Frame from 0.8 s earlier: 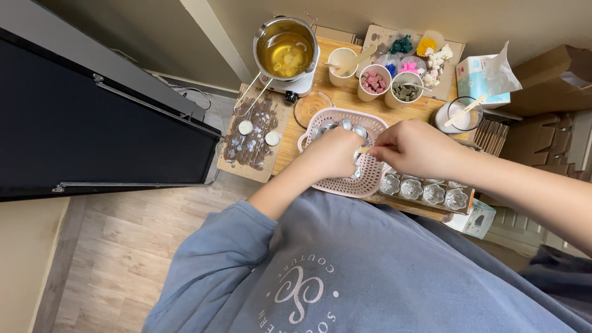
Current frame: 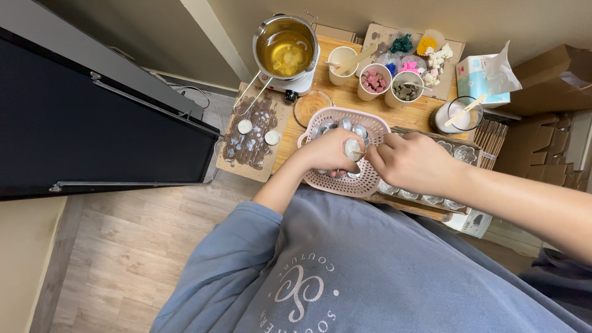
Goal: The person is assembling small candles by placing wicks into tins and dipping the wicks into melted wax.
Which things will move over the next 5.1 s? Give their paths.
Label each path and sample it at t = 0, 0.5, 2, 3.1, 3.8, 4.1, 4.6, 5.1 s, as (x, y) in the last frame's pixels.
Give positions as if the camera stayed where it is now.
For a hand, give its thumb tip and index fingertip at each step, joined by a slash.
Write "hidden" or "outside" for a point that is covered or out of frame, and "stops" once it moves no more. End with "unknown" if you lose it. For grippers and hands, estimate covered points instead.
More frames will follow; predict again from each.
small tealight tin with white wax: (352, 149) (351, 146) (352, 152) (363, 143) (358, 155) (360, 147) (362, 139) (368, 148)
small wooden stick: (361, 153) (361, 151) (369, 147) (368, 140) (368, 154) (371, 144) (374, 146) (379, 154)
left hand: (356, 171)/(360, 160) (352, 175)/(355, 163) (342, 178)/(350, 163) (365, 160)/(371, 139) (361, 181)/(367, 167) (369, 170)/(365, 157) (368, 144)/(370, 130) (368, 164)/(375, 145)
right hand: (390, 164)/(383, 148) (390, 158)/(374, 141) (389, 154)/(387, 145) (377, 145)/(387, 145) (404, 164)/(384, 145) (387, 151)/(388, 140) (386, 144)/(388, 160) (388, 158)/(397, 163)

